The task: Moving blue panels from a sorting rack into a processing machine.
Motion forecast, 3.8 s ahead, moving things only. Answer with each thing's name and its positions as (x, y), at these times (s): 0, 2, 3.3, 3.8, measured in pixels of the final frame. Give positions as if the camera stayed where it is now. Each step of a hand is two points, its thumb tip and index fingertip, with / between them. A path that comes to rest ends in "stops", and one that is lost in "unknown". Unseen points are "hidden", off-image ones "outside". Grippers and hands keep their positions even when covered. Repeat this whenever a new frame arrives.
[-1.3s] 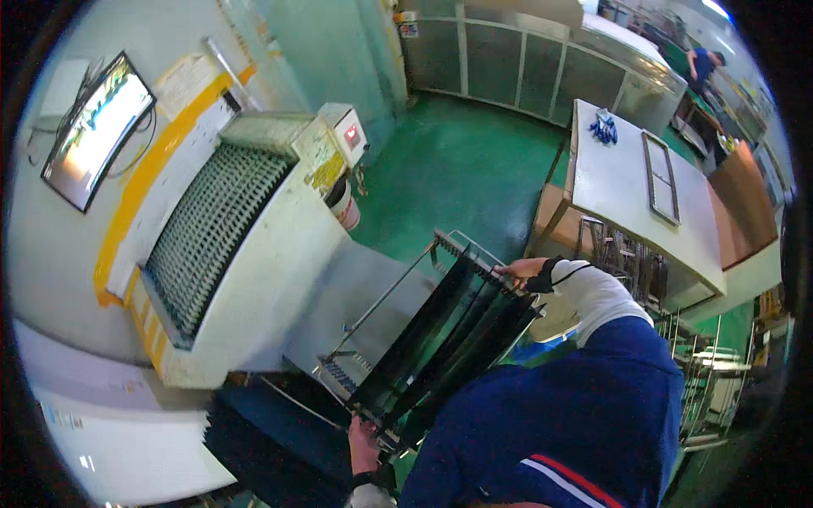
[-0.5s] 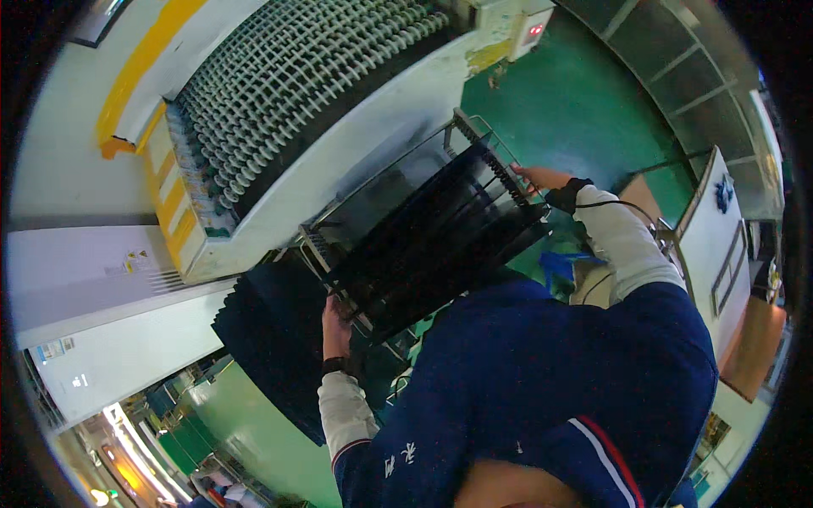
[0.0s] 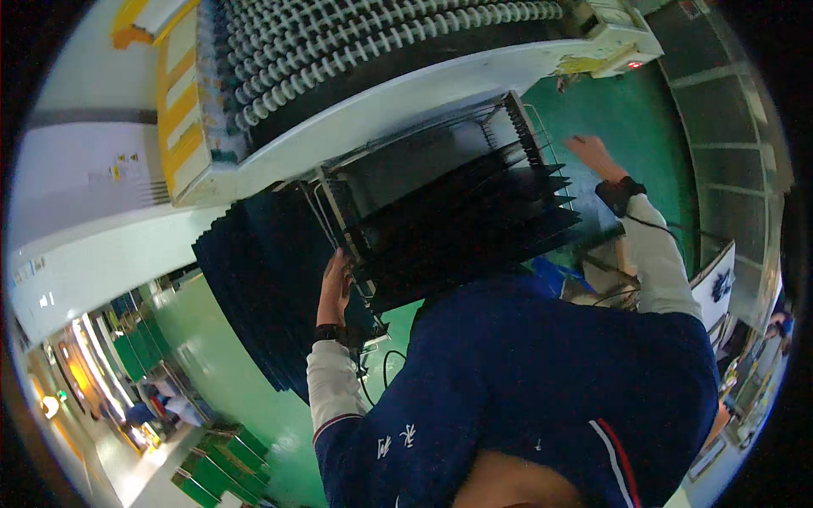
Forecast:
blue panel: hidden (334, 133) outside outside
left hand: (338, 250)/(347, 251) (336, 224)/(346, 206) (355, 222)/(362, 214) (361, 221)/(368, 214)
right hand: (564, 148)/(565, 142) (434, 7)/(432, 11) outside outside

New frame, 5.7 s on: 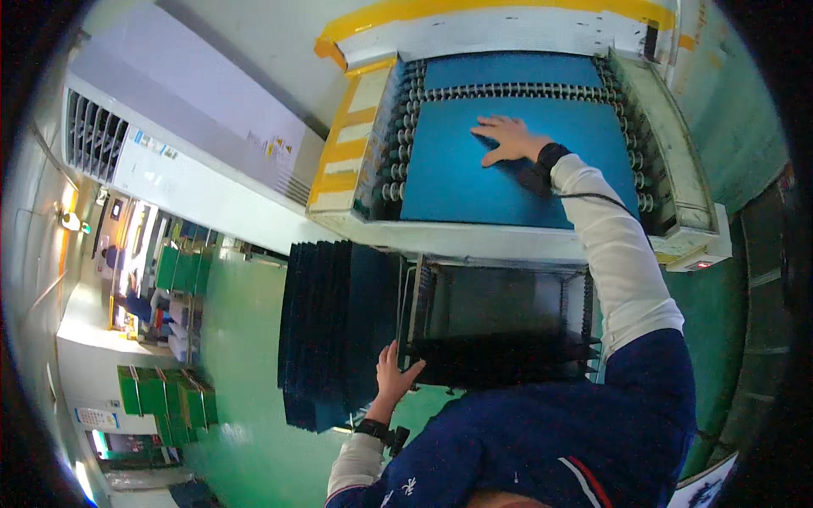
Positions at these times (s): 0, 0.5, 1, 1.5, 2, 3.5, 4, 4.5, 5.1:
blue panel: (514, 160) (514, 154) (523, 111) stops
blue panel: hidden hidden hidden hidden (495, 320) (530, 258) (527, 240) (524, 242) (528, 232)
left hand: (421, 363)/(393, 340) (430, 358)/(399, 344) (432, 345)/(410, 344) (433, 344)/(408, 334) (427, 344)/(413, 336) (420, 341)/(409, 338) stops
right hand: (487, 166)/(473, 129) (484, 163)/(476, 138) (496, 329)/(497, 316) (500, 310)/(507, 298) (501, 325)/(506, 315) (542, 314)/(539, 316) (538, 296)/(536, 299) (535, 308)/(532, 309) (537, 295)/(532, 293)

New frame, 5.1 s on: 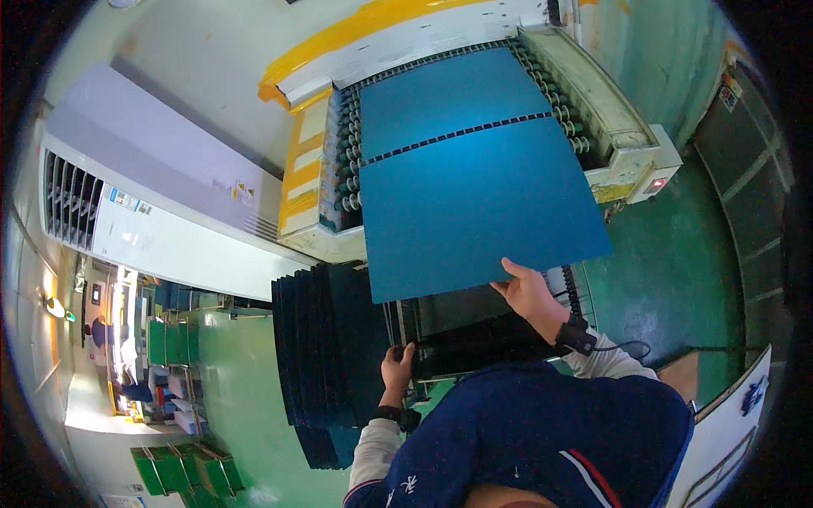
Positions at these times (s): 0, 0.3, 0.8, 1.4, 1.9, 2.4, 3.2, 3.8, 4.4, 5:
blue panel: (480, 203) (481, 198) (478, 189) (473, 181) (462, 174) (458, 169) (449, 163) (446, 160) (423, 185) (423, 185)
right hand: (506, 257)/(502, 258) (505, 253)/(500, 256) (502, 245)/(500, 249) (501, 236)/(499, 237) (502, 224)/(499, 225) (500, 219)/(498, 220) (499, 212)/(499, 215) (498, 205)/(500, 211) (479, 313)/(485, 306) (478, 310)/(492, 306)

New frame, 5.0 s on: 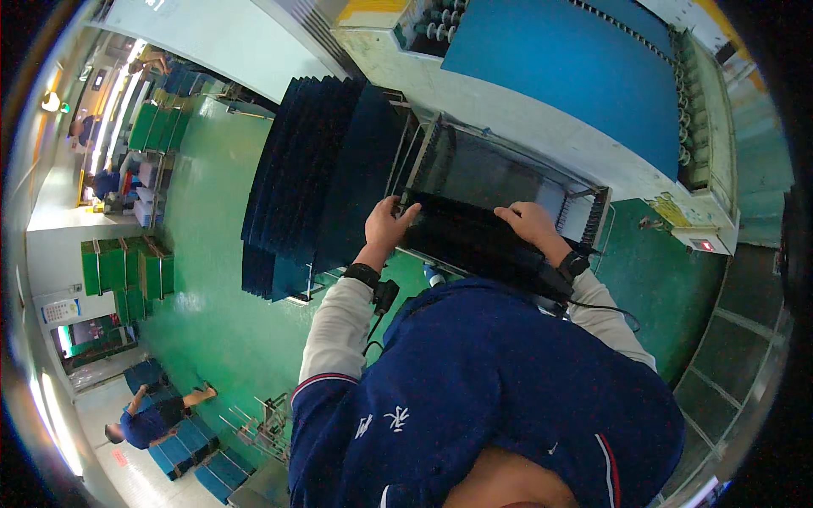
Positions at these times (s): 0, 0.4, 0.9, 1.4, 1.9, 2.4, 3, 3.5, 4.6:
right hand: (498, 213)/(509, 218) (502, 218)/(512, 216) (510, 213)/(519, 208) stops

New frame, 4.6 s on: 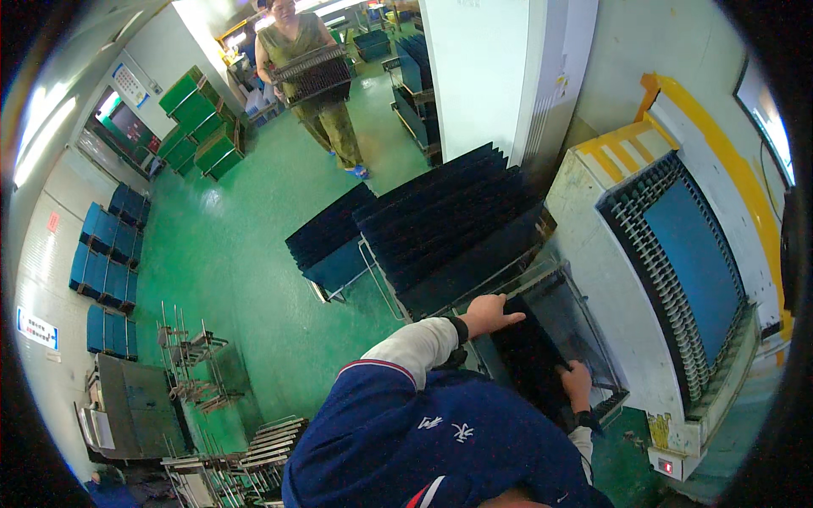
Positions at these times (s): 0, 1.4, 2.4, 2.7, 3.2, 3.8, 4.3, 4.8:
blue panel: hidden hidden hidden hidden (541, 340) (678, 314) (681, 311) (685, 304)
left hand: (523, 317)/(499, 307) (523, 317)/(500, 309) (524, 317)/(500, 308) (524, 317)/(500, 308) (521, 319)/(498, 308) (514, 316)/(490, 306) (508, 315)/(487, 296) (506, 315)/(485, 298)
right hand: (558, 368)/(567, 368) (559, 368)/(568, 367) (560, 367)/(569, 368) (561, 368)/(569, 367) (559, 370)/(566, 369) (670, 378)/(674, 371) (652, 353)/(648, 351) (646, 336)/(632, 336)

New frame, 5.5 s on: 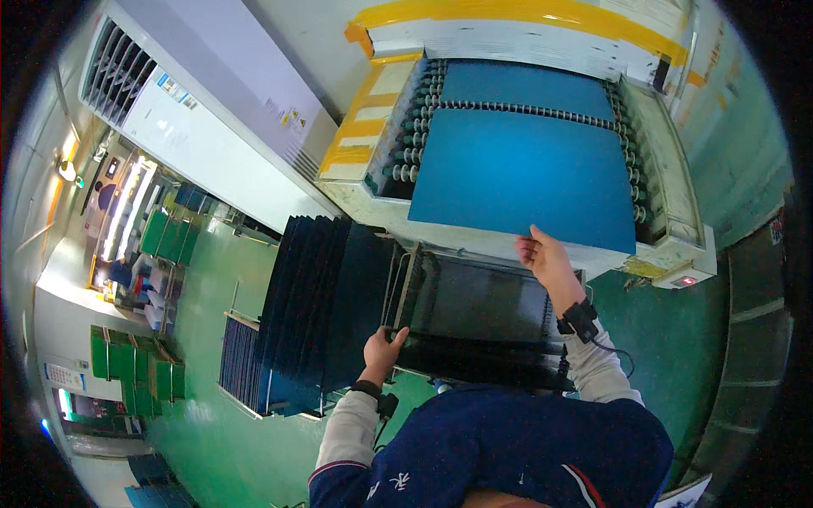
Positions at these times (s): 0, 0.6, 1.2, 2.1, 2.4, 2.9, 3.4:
blue panel: (526, 171) (521, 168) (475, 162) stops
left hand: (408, 330)/(389, 330) (408, 329)/(388, 329) (412, 327)/(393, 329) (417, 331)/(398, 326) (421, 325)/(404, 321) stops
right hand: (534, 225)/(522, 238) (533, 219)/(522, 230) (484, 337)/(492, 331) (489, 328)/(503, 319) (501, 326)/(514, 319) (509, 320)/(520, 313) (513, 315)/(526, 311)

